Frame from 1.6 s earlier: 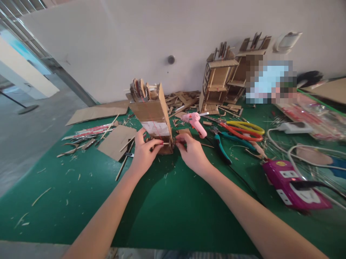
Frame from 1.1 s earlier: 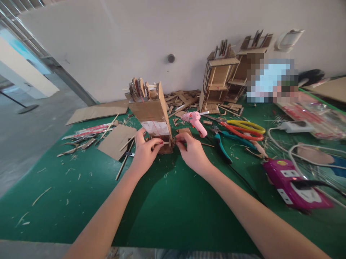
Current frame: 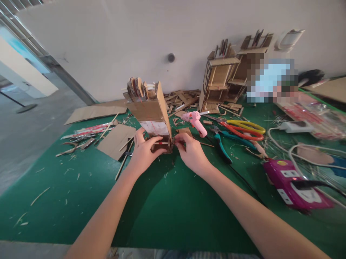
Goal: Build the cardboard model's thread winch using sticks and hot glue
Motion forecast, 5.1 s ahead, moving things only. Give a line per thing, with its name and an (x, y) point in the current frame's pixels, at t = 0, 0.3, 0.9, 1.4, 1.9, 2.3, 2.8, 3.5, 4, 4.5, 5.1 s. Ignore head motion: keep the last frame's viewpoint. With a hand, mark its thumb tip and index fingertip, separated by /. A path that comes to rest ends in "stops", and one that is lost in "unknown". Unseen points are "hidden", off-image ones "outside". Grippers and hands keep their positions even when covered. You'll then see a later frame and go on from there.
left hand: (163, 147)/(161, 139) (161, 143)/(160, 142) (161, 145)/(160, 140) (160, 144)/(160, 143) (161, 143)/(162, 140) (159, 141)/(161, 140) (158, 142)/(159, 140) (158, 144)/(160, 143) stops

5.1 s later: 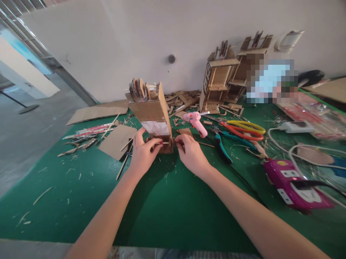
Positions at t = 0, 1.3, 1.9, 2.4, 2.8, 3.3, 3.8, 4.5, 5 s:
pink hot glue gun: (196, 121) (196, 121) (196, 121) (196, 121) (197, 117) (199, 118) (200, 118) (212, 131) (190, 153)
right hand: (179, 143)/(175, 144) (180, 143)/(177, 142) (180, 142)/(177, 141) (182, 143)/(178, 141) (203, 121)/(213, 108) (196, 123)/(200, 118) (204, 124)/(206, 120) (200, 142)/(200, 139) (186, 160)/(197, 166)

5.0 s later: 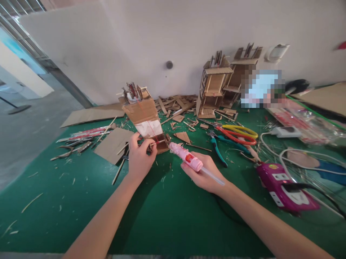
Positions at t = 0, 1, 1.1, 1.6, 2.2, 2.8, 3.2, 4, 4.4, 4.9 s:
left hand: (154, 146)/(154, 144) (159, 148)/(159, 145) (158, 148)/(159, 145) (158, 147)/(160, 145) (159, 147)/(159, 145) (158, 152)/(157, 145) (159, 152)/(155, 144) (156, 151)/(155, 143) stops
right hand: (183, 165)/(193, 170) (180, 162)/(189, 168) (180, 162)/(188, 168) (179, 162)/(188, 168) (180, 162)/(187, 168) (179, 161)/(187, 167) (179, 161)/(187, 167) (179, 161)/(187, 167) (180, 161)/(188, 168) (180, 162)/(185, 167)

